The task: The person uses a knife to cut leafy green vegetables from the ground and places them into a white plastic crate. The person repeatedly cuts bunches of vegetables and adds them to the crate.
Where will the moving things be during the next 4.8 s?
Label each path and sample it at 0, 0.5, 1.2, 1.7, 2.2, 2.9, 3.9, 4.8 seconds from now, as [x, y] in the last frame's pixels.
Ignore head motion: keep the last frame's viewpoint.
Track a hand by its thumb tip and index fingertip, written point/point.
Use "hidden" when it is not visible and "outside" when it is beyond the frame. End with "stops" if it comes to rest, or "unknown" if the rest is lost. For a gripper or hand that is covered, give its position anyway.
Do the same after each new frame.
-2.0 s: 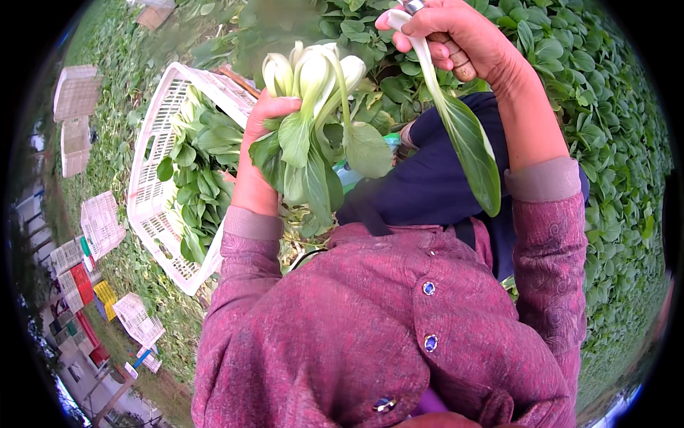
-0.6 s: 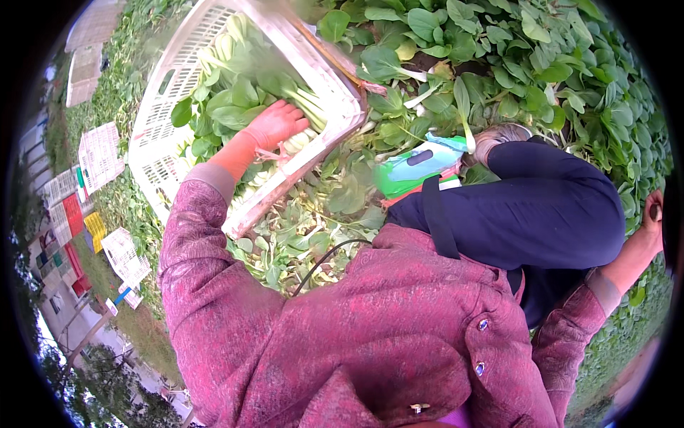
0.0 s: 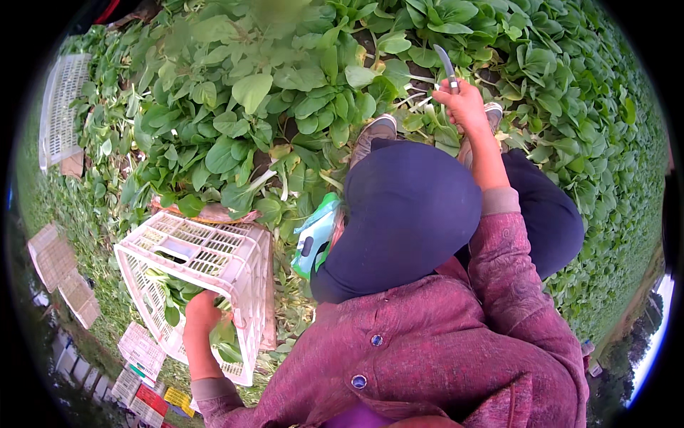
small curved harvesting knife: [448, 68] [366, 79] [379, 93] [379, 111] [389, 97] [405, 75] [451, 68] [401, 71]
bunch of bok choy: hidden hidden [324, 85] [318, 86] [317, 87] [377, 96] [433, 95] [384, 86]
left hand: [219, 308]/[218, 296] [374, 118]/[383, 106] [369, 107]/[352, 106] [345, 113]/[340, 111] [341, 114]/[339, 113] [369, 105]/[367, 87] [355, 67]/[358, 69] [384, 100]/[387, 91]
right hand: [435, 94]/[442, 89] [363, 95]/[365, 94] [375, 110]/[374, 109] [384, 121]/[386, 123] [376, 124]/[377, 124] [387, 86]/[387, 87] [436, 74]/[443, 86] [396, 95]/[406, 96]

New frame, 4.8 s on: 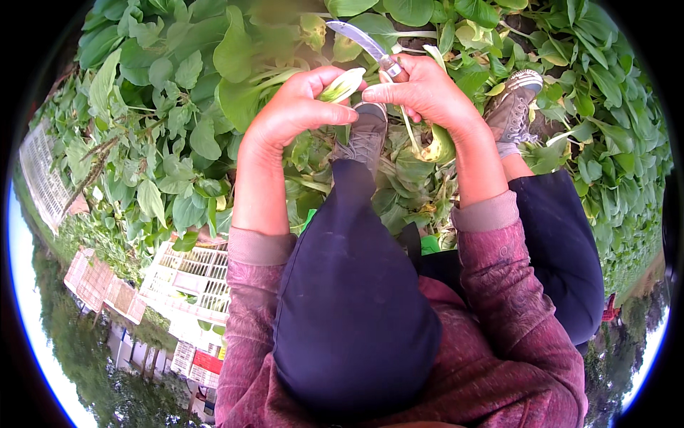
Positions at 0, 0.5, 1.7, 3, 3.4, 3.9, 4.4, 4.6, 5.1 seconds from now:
small curved harvesting knife: [369, 46] [323, 87] [335, 69] [308, 95] [307, 99] [326, 70] [355, 49] [322, 89] [313, 37]
bunch of bok choy: [338, 90] [272, 91] [276, 131] [273, 129] [266, 133] [266, 149] [293, 98] [267, 83] [222, 72]
left hand: [346, 107]/[353, 82] [283, 99]/[269, 83] [299, 125]/[285, 113] [281, 146]/[261, 115] [278, 147]/[255, 124] [287, 163]/[274, 129] [307, 120]/[299, 80] [278, 98]/[272, 60] [233, 79]/[216, 59]
right hand: [366, 93]/[385, 85] [325, 103]/[335, 96] [322, 95]/[323, 86] [321, 111]/[328, 107] [323, 114]/[325, 108] [306, 102]/[312, 94] [337, 85]/[336, 79] [317, 93]/[319, 81] [309, 55]/[310, 55]

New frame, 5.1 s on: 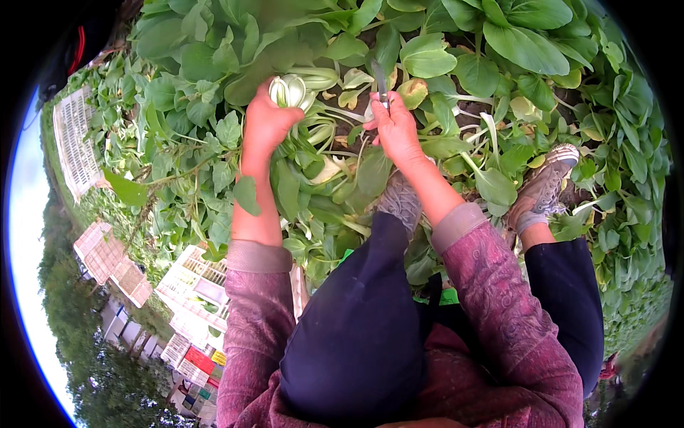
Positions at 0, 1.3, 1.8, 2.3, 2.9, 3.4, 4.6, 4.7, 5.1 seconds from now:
small curved harvesting knife: [382, 83] [367, 85] [462, 94] [380, 94] [350, 134] [347, 153] [423, 90] [415, 91] [460, 85]
bunch of bok choy: [289, 98] [301, 159] [296, 180] [309, 161] [301, 165] [293, 180] [370, 146] [363, 141] [336, 116]
left hand: [299, 109]/[283, 83] [306, 169]/[309, 141] [299, 200]/[304, 129] [312, 173]/[303, 119] [300, 180]/[294, 149] [294, 193]/[287, 168] [394, 168]/[364, 103] [380, 161]/[357, 100] [349, 139]/[350, 73]
right hand: [375, 102]/[375, 100] [360, 104]/[357, 106] [426, 143]/[434, 116] [367, 132]/[361, 123] [356, 148]/[363, 145] [357, 153]/[365, 151] [403, 134]/[401, 124] [395, 132]/[395, 118] [437, 114]/[440, 105]

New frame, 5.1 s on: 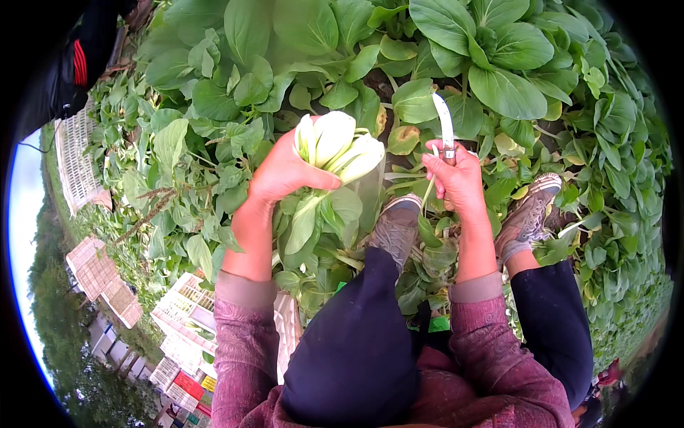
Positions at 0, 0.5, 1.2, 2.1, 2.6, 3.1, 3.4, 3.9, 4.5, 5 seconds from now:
small curved harvesting knife: [445, 126] [393, 107] hidden [382, 76] [106, 402] hidden [153, 411] [179, 412] [190, 406] [185, 378]
bunch of bok choy: [331, 160] [305, 86] [303, 118] [303, 205] outside outside [211, 423] [209, 421] [194, 360] [208, 320]
left hand: [344, 183]/[345, 119] [313, 103]/[296, 53] [312, 129]/[309, 111] [306, 231]/[302, 163] [195, 427]/[144, 356] outside [228, 424]/[183, 410] [196, 408]/[167, 394] [187, 356]/[183, 360] [204, 317]/[205, 323]
right hand: [423, 155]/[427, 146] [392, 135]/[391, 128] [366, 100]/[371, 97] [365, 96]/[363, 101] [199, 420]/[168, 362] outside [176, 401]/[165, 370] [192, 401]/[179, 376] [206, 390]/[191, 357] [199, 361]/[190, 329]

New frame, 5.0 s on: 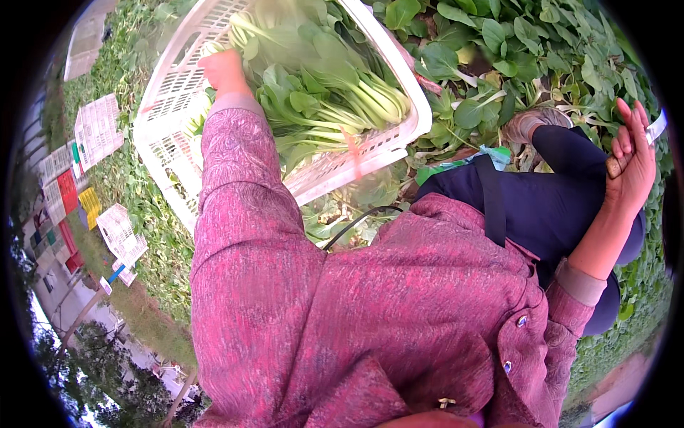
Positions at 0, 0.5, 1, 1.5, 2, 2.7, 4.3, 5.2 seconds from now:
small curved harvesting knife: hidden hidden hidden hidden [656, 175] [562, 80] [565, 82] [586, 99]
bunch of bok choy: [227, 62] [219, 86] [219, 86] [219, 86] [219, 86] hidden hidden hidden
single bok choy head: hidden hidden hidden hidden hidden [603, 53] [603, 53] [571, 14]
left hand: [227, 54]/[209, 66] [279, 131]/[297, 92] [307, 119]/[325, 102] [323, 102]/[331, 92] [301, 134]/[325, 100] [464, 90]/[471, 77] [504, 90]/[501, 79] [538, 12]/[538, 5]
right hand: [636, 116]/[630, 99] [643, 111]/[636, 91] [647, 126]/[641, 105] unknown

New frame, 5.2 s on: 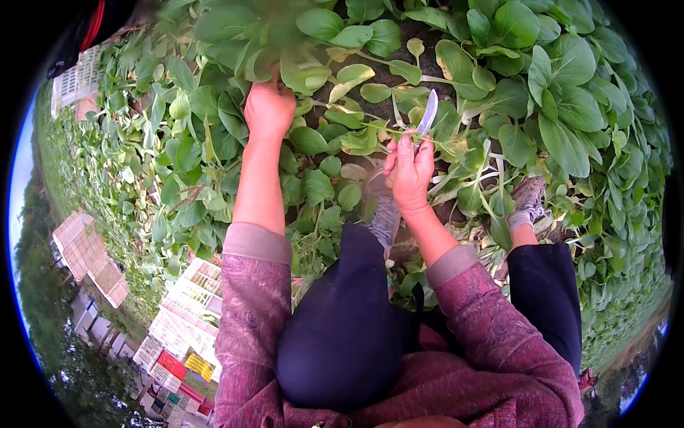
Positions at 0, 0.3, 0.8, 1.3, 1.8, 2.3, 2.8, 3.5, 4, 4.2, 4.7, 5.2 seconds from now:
small curved harvesting knife: [426, 116] [348, 135] [311, 122] [346, 78] [348, 81] [349, 85] [351, 88] [456, 102] [451, 103] [480, 110] [331, 110] [321, 107]
single bok choy head: [276, 59] [282, 62] [293, 77] [293, 83] [292, 88] [299, 91] [308, 94] [389, 125] [401, 156] [360, 127] [284, 134] [277, 138]
thin leafy weed sprig: [390, 131] [344, 156] [297, 93] hidden hidden hidden hidden hidden hidden hidden hidden hidden
left hand: [284, 90]/[278, 72] [295, 96]/[291, 73] [284, 100]/[285, 79] [294, 105]/[286, 77] [296, 112]/[291, 88] [287, 117]/[287, 101] [296, 131]/[294, 116] [359, 197]/[366, 158] [389, 182]/[387, 154] [357, 156]/[349, 127] [298, 152]/[283, 135] [294, 152]/[285, 138]
right hand: [402, 138]/[403, 134] [337, 180]/[345, 156] [309, 143]/[312, 135] [347, 92]/[351, 98] [340, 90]/[348, 94] [342, 109]/[351, 105] [336, 90]/[335, 98] [421, 132]/[423, 111] [430, 137]/[424, 133] [449, 119]/[445, 124] [333, 124]/[343, 118] [327, 123]/[336, 121]

